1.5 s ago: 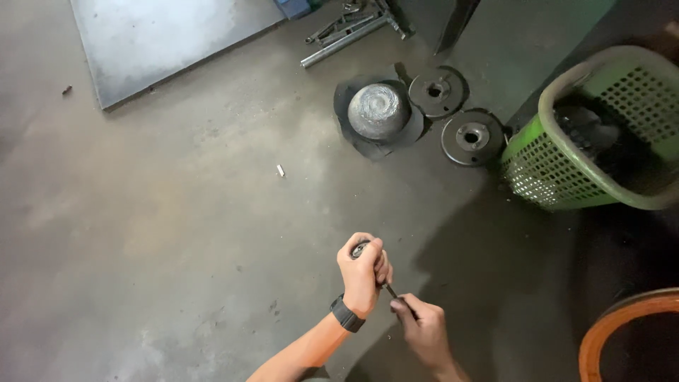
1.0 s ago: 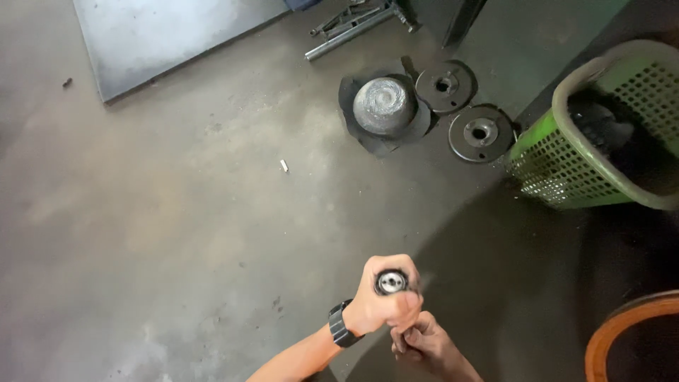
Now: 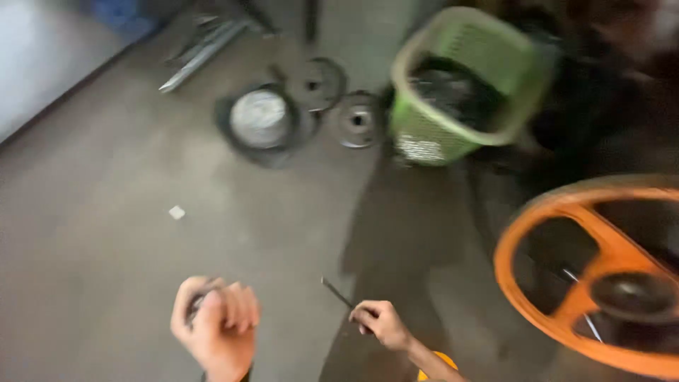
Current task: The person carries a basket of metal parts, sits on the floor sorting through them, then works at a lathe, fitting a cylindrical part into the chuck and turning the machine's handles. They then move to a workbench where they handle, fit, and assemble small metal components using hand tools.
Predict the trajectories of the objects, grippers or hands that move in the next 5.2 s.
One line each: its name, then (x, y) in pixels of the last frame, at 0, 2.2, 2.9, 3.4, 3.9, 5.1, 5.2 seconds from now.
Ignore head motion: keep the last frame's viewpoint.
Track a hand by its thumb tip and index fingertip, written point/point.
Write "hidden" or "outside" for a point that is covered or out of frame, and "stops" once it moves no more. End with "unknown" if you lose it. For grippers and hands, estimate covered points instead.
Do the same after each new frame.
short steel camshaft with bearings: (202, 307) (254, 305) (252, 258) outside hidden outside outside
left hand: (211, 294)/(216, 290) (276, 294)/(273, 295) (274, 251)/(267, 256) unknown

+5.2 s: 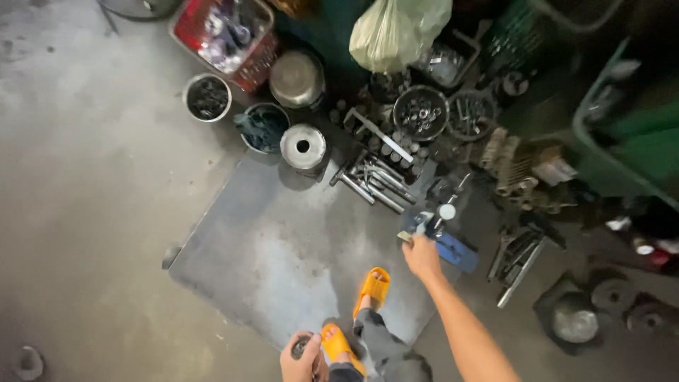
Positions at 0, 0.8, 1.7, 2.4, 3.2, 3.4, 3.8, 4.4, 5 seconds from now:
short steel camshaft with bearings: (301, 347) (288, 210) (286, 249) (290, 253) (291, 234) (286, 229) (309, 225) (321, 224) (299, 203)
metal pliers: hidden hidden (300, 245) (305, 248) (352, 206) (362, 208) (364, 217) stops
left hand: (317, 337)/(316, 342) (300, 213)/(292, 210) (283, 246)/(279, 241) (286, 250)/(284, 245) (301, 235)/(295, 231) (298, 229)/(292, 226) (313, 230)/(306, 208) (314, 235)/(307, 207) (291, 211)/(290, 198)
right hand: (403, 244)/(409, 241) (369, 171)/(372, 163) (308, 249)/(308, 248) (312, 255)/(321, 251) (358, 212)/(365, 213) (365, 214)/(372, 213) (338, 222)/(339, 215) (329, 222)/(326, 225) (317, 193)/(314, 207)

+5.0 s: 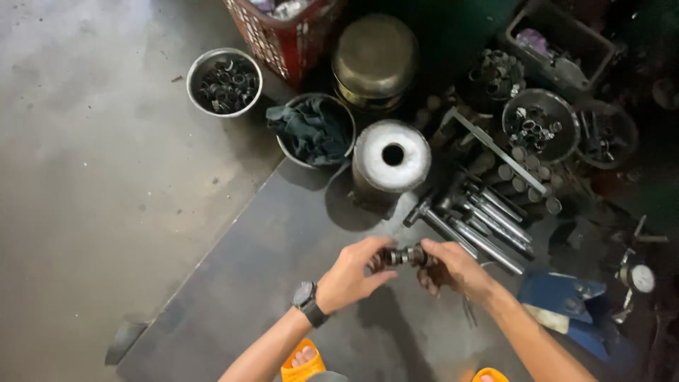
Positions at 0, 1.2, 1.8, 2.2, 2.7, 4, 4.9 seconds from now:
short steel camshaft with bearings: (400, 257) (316, 254) (310, 294) (298, 300) (286, 254) (398, 241) (382, 168)
steel cylinder stand with notched square plate: (389, 162) (402, 188) (397, 197) (397, 171) (392, 176) stops
left hand: (394, 274)/(393, 247) (321, 251)/(310, 243) (315, 300)/(301, 291) (302, 311)/(288, 301) (298, 256)/(285, 248) (395, 245)/(395, 231) (396, 173)/(383, 165)
right hand: (430, 241)/(418, 265) (416, 140)/(410, 155) (371, 165)/(381, 172) (364, 218)/(369, 203) (345, 223)/(344, 196) (417, 254)/(424, 233) (454, 244)/(460, 229)

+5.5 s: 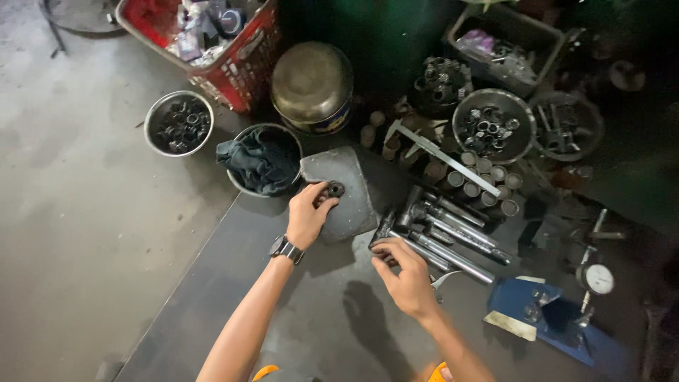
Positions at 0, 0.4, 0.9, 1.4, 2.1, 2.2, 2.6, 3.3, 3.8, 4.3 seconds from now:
long silver T-shaped bar tool: hidden outside outside (670, 347) outside outside outside stops
left hand: (335, 200)/(329, 185) (341, 206)/(337, 186) (536, 365)/(575, 358) outside outside/(540, 372) outside/(529, 369) (473, 370)/(492, 345) (467, 363)/(484, 338) (453, 355)/(466, 330) (429, 339)/(439, 314)
right hand: (375, 260)/(376, 250) (393, 266)/(394, 258) outside outside outside outside (621, 344)/(629, 353) outside outside outside

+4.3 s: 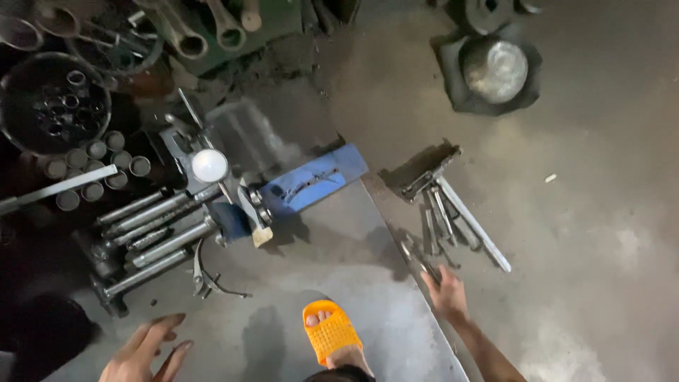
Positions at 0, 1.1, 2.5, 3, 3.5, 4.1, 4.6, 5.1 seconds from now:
long silver T-shaped bar tool: (472, 222) (480, 254) hidden hidden hidden (506, 254) (506, 254) hidden
adjustable wrench: (423, 267) (418, 285) (418, 285) (418, 285) (418, 285) (418, 285) (418, 285) hidden
short steel punch: hidden hidden hidden hidden hidden hidden (444, 237) (92, 344)
left hand: (193, 349)/(182, 321) (186, 350)/(173, 332) (192, 338)/(183, 320) (164, 352)/(155, 340) outside outside outside (94, 370)/(102, 358)
right hand: (426, 274)/(434, 275) (475, 257)/(479, 247) unknown

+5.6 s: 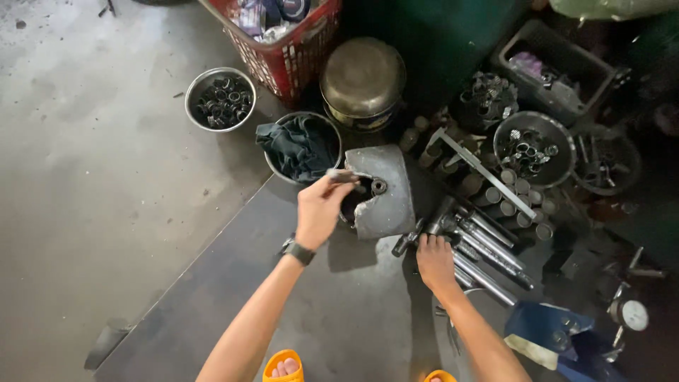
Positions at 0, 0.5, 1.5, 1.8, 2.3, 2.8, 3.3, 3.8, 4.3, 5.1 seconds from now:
steel-handled hammer: (420, 240) (459, 268) (380, 177) (376, 172) (393, 177) (379, 173) (394, 184) (383, 175) (387, 183) (389, 171)
short steel punch: (344, 177) (369, 173) (370, 184) (368, 183) (372, 174) (372, 177) stops
left hand: (348, 186)/(351, 176) (371, 182)/(370, 173) (373, 187)/(375, 177) (368, 186)/(374, 175) (368, 180)/(372, 171) stops
right hand: (425, 254)/(425, 241) (448, 273)/(451, 266) (382, 198)/(382, 157) (381, 187)/(380, 147) (383, 189)/(386, 153) (381, 186)/(383, 147) (385, 198)/(392, 154) (380, 192)/(385, 153) (379, 193)/(386, 154) (383, 190)/(391, 151)

